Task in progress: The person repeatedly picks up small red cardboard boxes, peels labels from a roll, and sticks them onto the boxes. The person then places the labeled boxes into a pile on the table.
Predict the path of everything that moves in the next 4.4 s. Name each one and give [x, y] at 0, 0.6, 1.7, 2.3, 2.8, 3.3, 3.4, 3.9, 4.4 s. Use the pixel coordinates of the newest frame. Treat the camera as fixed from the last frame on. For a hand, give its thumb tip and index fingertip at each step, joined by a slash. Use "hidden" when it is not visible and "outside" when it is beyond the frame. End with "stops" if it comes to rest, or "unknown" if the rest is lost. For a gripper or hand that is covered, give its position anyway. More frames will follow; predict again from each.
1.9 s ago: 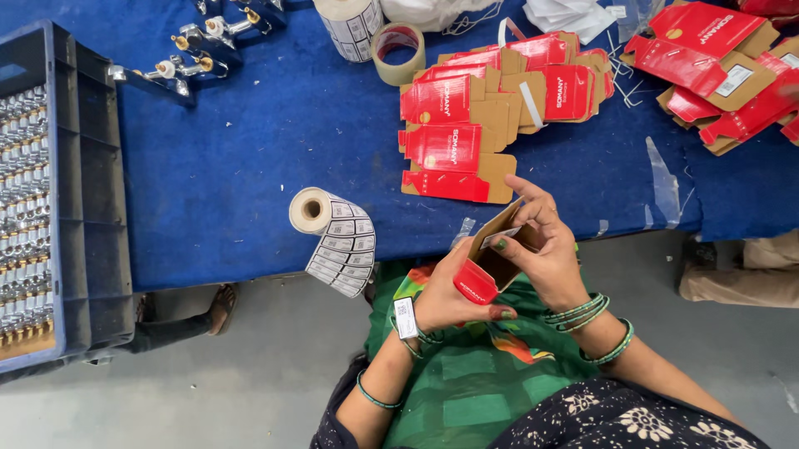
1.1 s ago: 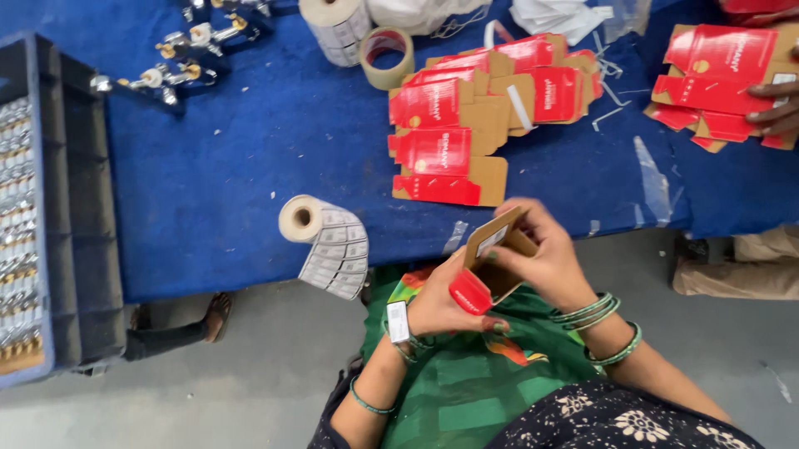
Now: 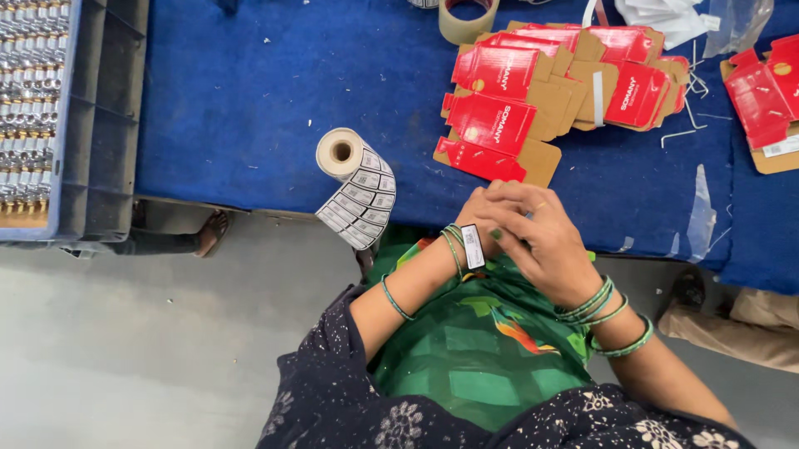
red cardboard box: [497, 137] [499, 143] [534, 211] [527, 255] [508, 227] [512, 233] [512, 233] [510, 234] [647, 173]
white printed label: [472, 246] [503, 286] [649, 117] [617, 113] [548, 214] [527, 211] [527, 211] [523, 209] [736, 172]
left hand: [524, 230]/[528, 214] [504, 171]/[510, 142] [489, 222]/[496, 205] [492, 296]/[541, 240] [495, 279]/[502, 233] [507, 288]/[517, 227] [507, 289]/[518, 227] [498, 289]/[510, 237] [459, 235]/[458, 193]
right hand: [496, 234]/[483, 210] [533, 294]/[531, 281] [583, 197]/[655, 140] [556, 236]/[614, 143] [552, 235]/[567, 213] [525, 219]/[538, 211] [525, 217]/[538, 211] [528, 209]/[550, 187] [718, 192]/[711, 173]

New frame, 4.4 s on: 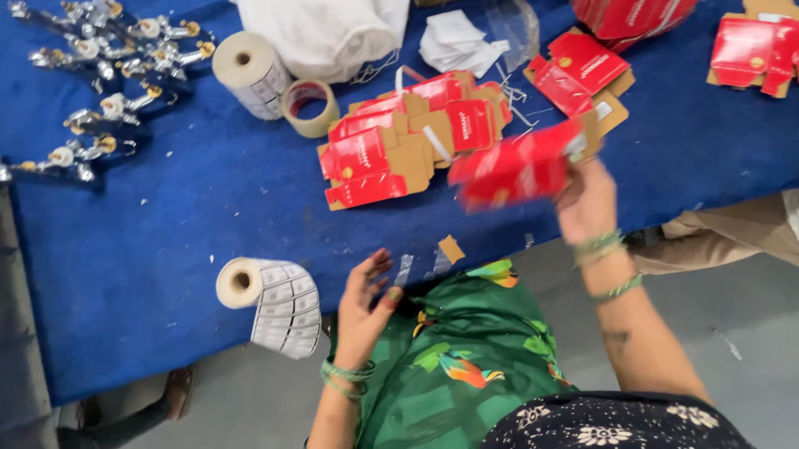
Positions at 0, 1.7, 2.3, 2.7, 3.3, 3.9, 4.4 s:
red cardboard box: [524, 167] [587, 97] [635, 81] stops
label roll with loose strip: [241, 283] [259, 254] [248, 269] [265, 241] [206, 298] [196, 305] [211, 291]
white printed label: [576, 146] hidden [711, 101] hidden hidden hidden hidden
white printed label: hidden hidden hidden hidden [335, 264] [341, 271] [323, 285]
left hand: [400, 293]/[383, 255] [297, 332]/[327, 310] [167, 397]/[171, 363] [263, 317]/[251, 292] [302, 296]/[312, 265] [306, 295]/[321, 262] [289, 288]/[312, 260]
right hand: [581, 159]/[569, 147] [571, 136]/[581, 114] [565, 114]/[563, 98] [359, 234]/[346, 228] [351, 260]/[329, 240] [355, 246]/[340, 246] [358, 300]/[351, 293]

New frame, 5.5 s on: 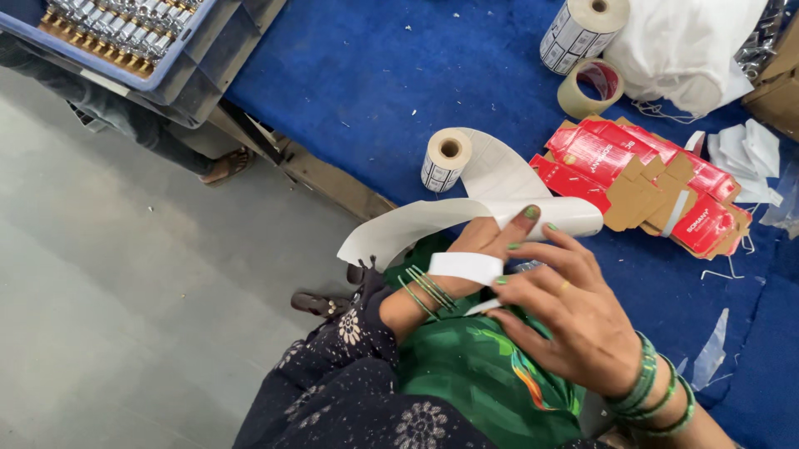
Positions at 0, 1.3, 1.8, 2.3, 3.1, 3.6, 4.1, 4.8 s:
white printed label: [466, 267] [447, 229] [454, 224] [457, 223] [467, 212] [484, 167] [496, 179] [491, 200]
white printed label: [484, 306] [413, 264] [418, 264] [421, 263] [435, 257] [463, 218] [476, 229] [462, 245]
white printed label: hidden [533, 232] [535, 235] [528, 236] [514, 212] [514, 250] [519, 225] [450, 243]
white printed label: hidden hidden hidden hidden hidden [476, 309] [463, 281] [485, 301]
left hand: [528, 223]/[534, 233] [484, 206]/[489, 213] [488, 208]/[494, 213] [483, 205]/[497, 210] [488, 207]/[505, 199] [501, 148]/[515, 151] [511, 159]/[525, 170] [567, 266]/[587, 236]
right hand: [496, 314]/[501, 287] [555, 242]/[581, 208] [558, 234]/[564, 210] [558, 245]/[562, 236] [534, 241]/[532, 235] [504, 323]/[543, 265] [478, 285]/[533, 249] [497, 307]/[509, 265]

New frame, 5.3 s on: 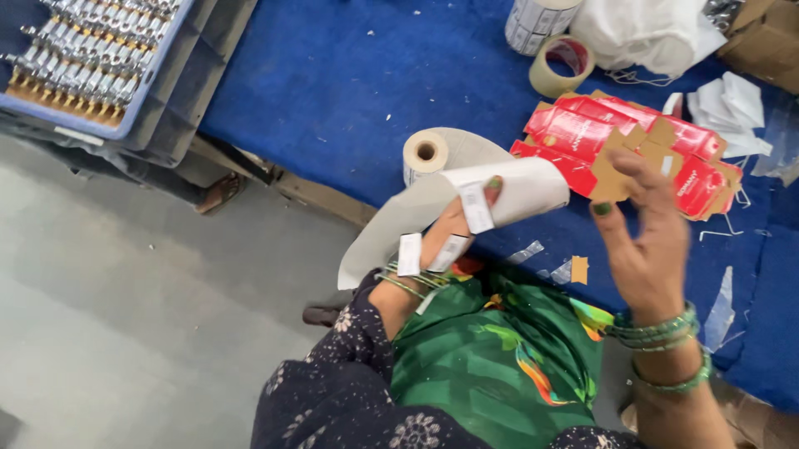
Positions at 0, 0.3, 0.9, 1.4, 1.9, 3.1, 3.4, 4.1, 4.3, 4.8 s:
red cardboard box: [577, 150] [577, 150] [577, 150] [577, 150] [577, 150] [577, 150] [578, 158] [573, 201] [584, 239] [555, 286]
white printed label: [476, 208] [460, 225] [452, 205] [448, 197] [448, 195] [365, 166] [408, 180] [497, 210] [520, 218] [475, 285]
white printed label: [447, 253] [424, 254] [423, 247] [423, 244] [429, 245] hidden hidden [501, 197] [476, 221] [458, 280]
white printed label: [409, 254] [394, 250] [392, 251] [394, 252] [398, 255] [307, 239] [517, 166] [463, 185] [439, 211] [451, 258]
white printed label: [427, 302] [417, 294] [415, 296] [417, 298] [422, 302] hidden hidden hidden [453, 253] [446, 306]
white printed label: hidden [525, 209] [521, 213] [519, 209] [487, 180] [634, 228] [650, 256] [689, 193] [670, 172] [626, 179]
white printed label: hidden hidden hidden hidden hidden [603, 226] [625, 249] [699, 204] [713, 174] [652, 192]
left hand: [494, 194]/[502, 185] [488, 195]/[494, 187] [474, 185]/[490, 185] [467, 180]/[479, 181] [462, 185]/[473, 181] [367, 154]/[373, 120] [583, 169]/[597, 127] [558, 183]/[565, 172] [554, 219]/[565, 205] [510, 301]/[583, 292]
right hand: [588, 206]/[611, 167] [543, 212]/[558, 189] [544, 204]/[549, 190] [548, 213]/[548, 208] [506, 221]/[508, 204] [598, 275]/[652, 253] [616, 296]/[668, 278] [614, 245]/[700, 222] [639, 237]/[728, 195] [599, 273]/[677, 206]

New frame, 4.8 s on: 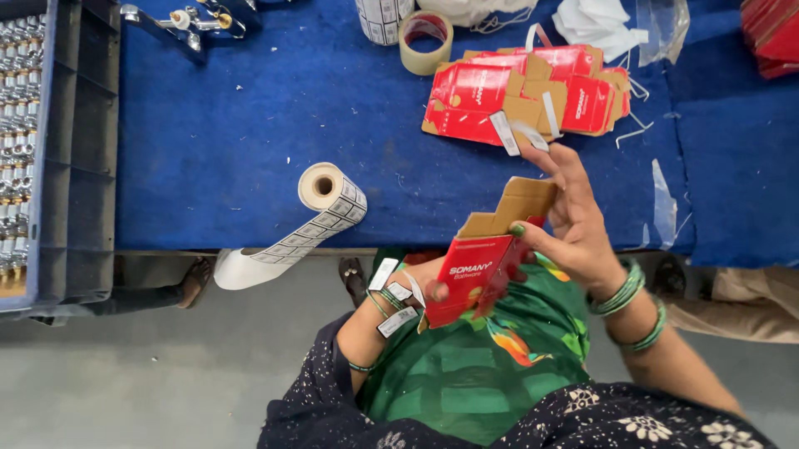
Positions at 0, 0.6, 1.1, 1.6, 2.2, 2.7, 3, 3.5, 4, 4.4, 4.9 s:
red cardboard box: [484, 259] [479, 241] [492, 236] [493, 237] [491, 237] [493, 248] [632, 190] [760, 104] stops
red cardboard box: [482, 105] [482, 105] [482, 105] [482, 105] [482, 105] [482, 105] [482, 105] [482, 105] [474, 88] [472, 86] [502, 158]
white printed label: [416, 289] [432, 297] [453, 305] [457, 307] [456, 308] [444, 284] [438, 272] [445, 257] [464, 209] [466, 212] [448, 201]
white printed label: [398, 292] [403, 295] [419, 304] [422, 305] [418, 303] [413, 289] [410, 282] [414, 278] [435, 233] [436, 236] [425, 235]
white printed label: [383, 274] [374, 282] [386, 289] [390, 288] [386, 286] [387, 282] [380, 275] [380, 278] [400, 239] [401, 242] [390, 248]
white printed label: [504, 133] [544, 181] [505, 209] [510, 206] [508, 202] [518, 212] [692, 174] hidden hidden hidden hidden
white printed label: [531, 136] [603, 110] [553, 121] [569, 116] [586, 112] [595, 121] [796, 143] [611, 83] [483, 41] [477, 40] [494, 108]
left hand: [443, 297]/[521, 247] [469, 297]/[481, 221] [489, 305]/[494, 213] [493, 306]/[498, 214] [490, 308]/[499, 220] [488, 309]/[501, 229] [478, 262]/[478, 196] [472, 244]/[469, 201] [476, 207]/[473, 166] [475, 208]/[475, 166] [455, 179]/[429, 132]
right hand: [521, 228]/[557, 140] [554, 213]/[616, 134] [510, 220]/[567, 142] [512, 212]/[583, 140] [515, 207]/[598, 138] [540, 222]/[618, 146] [705, 202]/outside [711, 75]/[795, 37] [487, 130]/[494, 45] [490, 132]/[487, 36] [531, 210]/[515, 120]

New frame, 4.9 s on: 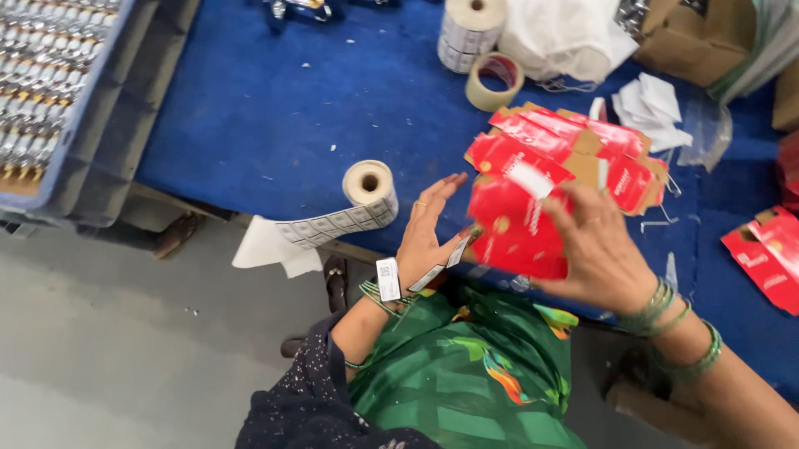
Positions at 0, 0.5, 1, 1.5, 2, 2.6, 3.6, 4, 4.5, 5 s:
red cardboard box: [524, 228] [534, 265] [529, 318] [530, 303] [517, 273] [530, 275] [535, 277] [532, 277] [538, 286] outside
white printed label: [458, 251] [457, 269] [444, 315] [467, 344] [467, 325] [481, 332] [490, 336] [487, 338] [475, 335] [480, 258]
white printed label: [426, 277] [425, 292] [424, 306] [439, 331] [437, 317] [446, 322] hidden hidden hidden [445, 279]
white printed label: [388, 279] [389, 291] [414, 279] [414, 303] [408, 294] [416, 299] [425, 302] [424, 300] [423, 296] [410, 275]
white printed label: hidden [407, 329] [413, 329] [416, 349] hidden hidden hidden hidden hidden [426, 319]
white printed label: [529, 178] [616, 199] [555, 221] [583, 216] [611, 211] [544, 261] [546, 255] [531, 252] [547, 261] hidden
left hand: [471, 232]/[460, 180] [480, 254]/[483, 227] [481, 320]/[528, 329] [504, 361]/[533, 293] [503, 330]/[515, 259] [513, 333]/[522, 260] [524, 341]/[530, 264] [521, 344]/[533, 258] [510, 344]/[529, 271] [495, 227]/[513, 217]
right hand: [535, 285]/[547, 197] [575, 278]/[628, 216] [559, 317]/[573, 239] [538, 289]/[588, 218] [594, 272]/[627, 234] [550, 276]/[565, 263] [545, 259]/[566, 254] [551, 248]/[569, 241] [564, 271]/[577, 243] outside

